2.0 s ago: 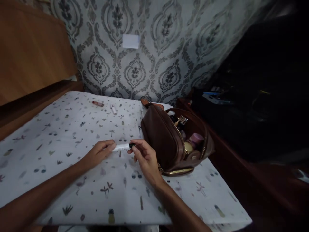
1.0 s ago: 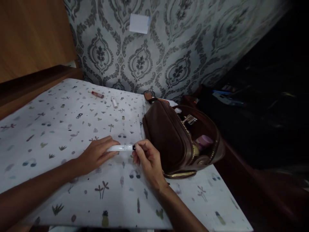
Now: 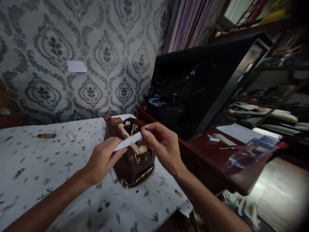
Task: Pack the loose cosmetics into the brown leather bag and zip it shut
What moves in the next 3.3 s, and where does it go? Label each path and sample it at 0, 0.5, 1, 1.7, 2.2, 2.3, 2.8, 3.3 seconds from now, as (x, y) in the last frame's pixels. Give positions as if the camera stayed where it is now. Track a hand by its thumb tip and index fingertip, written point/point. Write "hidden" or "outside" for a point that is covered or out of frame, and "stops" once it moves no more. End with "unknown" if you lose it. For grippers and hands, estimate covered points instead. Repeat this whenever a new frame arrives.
white cosmetic tube with black cap: (128, 142) (148, 128) (142, 134) (141, 138) (140, 138) (140, 138) (141, 138) (144, 134)
left hand: (125, 146)/(122, 151) (126, 141)/(128, 134) (122, 159)/(131, 148) (121, 159)/(132, 144) (120, 160)/(132, 143) (120, 161)/(132, 144) (119, 161)/(131, 147) (118, 161)/(131, 147)
right hand: (142, 129)/(141, 132) (155, 112)/(160, 122) (141, 122)/(147, 127) (139, 126)/(142, 127) (142, 127)/(143, 130) (142, 128)/(142, 129) (141, 128)/(141, 129) (144, 124)/(144, 127)

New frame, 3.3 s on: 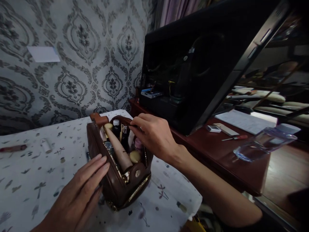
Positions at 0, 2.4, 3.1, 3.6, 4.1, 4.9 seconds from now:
left hand: (94, 186)/(110, 165) (97, 185)/(108, 167) (96, 186)/(109, 166) (93, 182)/(110, 165) (87, 181)/(91, 159) (39, 153)/(50, 142)
right hand: (131, 126)/(132, 128) (130, 131)/(128, 135) (128, 135)/(126, 136) (118, 147)/(113, 146) (114, 142)/(109, 146) (45, 218)/(35, 221)

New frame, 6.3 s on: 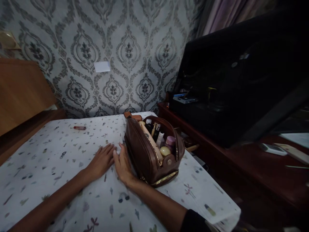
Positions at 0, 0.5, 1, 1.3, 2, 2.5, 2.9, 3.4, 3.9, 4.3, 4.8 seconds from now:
white cosmetic stick with pink label: hidden (105, 165) (104, 165) (103, 163) (105, 160) (106, 159) (107, 159) (107, 155) (106, 156) (105, 159) (105, 159)
left hand: (114, 158)/(117, 149) (109, 165)/(110, 160) (104, 154)/(102, 164) (97, 149)/(100, 158) (97, 150)/(97, 158) (99, 154)/(99, 158) (97, 153)/(97, 159) (96, 154)/(101, 151) (94, 151)/(96, 156) (94, 152)/(95, 159) (94, 151)/(92, 162)
right hand: (114, 152)/(117, 143) (110, 156)/(108, 156) (104, 171)/(103, 166) (106, 167)/(104, 166) (106, 164)/(107, 168) (108, 163)/(105, 162) (107, 163)/(105, 159) unknown

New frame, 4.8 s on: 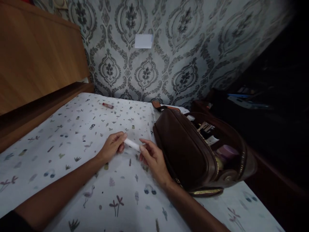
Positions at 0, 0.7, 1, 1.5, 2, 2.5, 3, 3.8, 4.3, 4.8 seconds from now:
white cosmetic stick with pink label: (133, 145) (135, 146) (134, 144) (135, 147) (134, 146) (134, 148) (129, 146) (132, 147) (140, 143) (167, 139)
left hand: (128, 133)/(122, 144) (127, 135)/(122, 145) (130, 139)/(127, 141) (128, 135)/(121, 148) (130, 141)/(127, 143) (131, 140)/(127, 144) (129, 138)/(129, 138) (136, 150)/(136, 149) (143, 139)/(146, 140) (173, 133)/(183, 134)
right hand: (139, 146)/(137, 146) (137, 149)/(135, 147) (138, 149)/(135, 146) (138, 150)/(135, 145) (141, 144)/(142, 159) (140, 145)/(141, 159) (134, 153)/(135, 158) (139, 148)/(138, 147) (151, 140)/(147, 148) (153, 138)/(146, 144)

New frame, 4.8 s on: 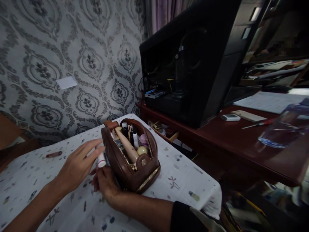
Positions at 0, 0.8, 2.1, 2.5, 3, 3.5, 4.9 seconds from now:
white cosmetic stick with pink label: (101, 159) hidden (134, 146) stops
small reddish lip gloss tube: (54, 154) (54, 154) (54, 154) (54, 154) (54, 154) (32, 200) (79, 214)
right hand: (96, 164)/(90, 175) (94, 166)/(90, 177) (91, 169)/(88, 181) (85, 173)/(87, 184) (82, 177)/(86, 188) (80, 181)/(85, 191) (78, 192)/(88, 192)

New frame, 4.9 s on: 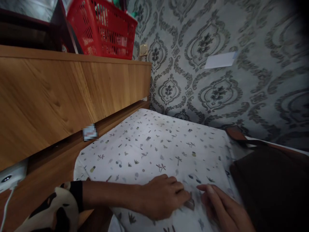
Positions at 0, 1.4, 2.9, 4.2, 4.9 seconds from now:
small reddish lip gloss tube: (189, 202) (203, 188) (196, 189) (189, 190) (190, 192)
left hand: (179, 202)/(185, 196) (198, 188)/(194, 184) (187, 187)/(202, 192) (188, 191)/(183, 185) (190, 191)/(189, 189)
right hand: (204, 188)/(199, 192) (200, 189)/(198, 187) (193, 193)/(195, 191) (188, 195)/(191, 193) (189, 195)/(192, 194)

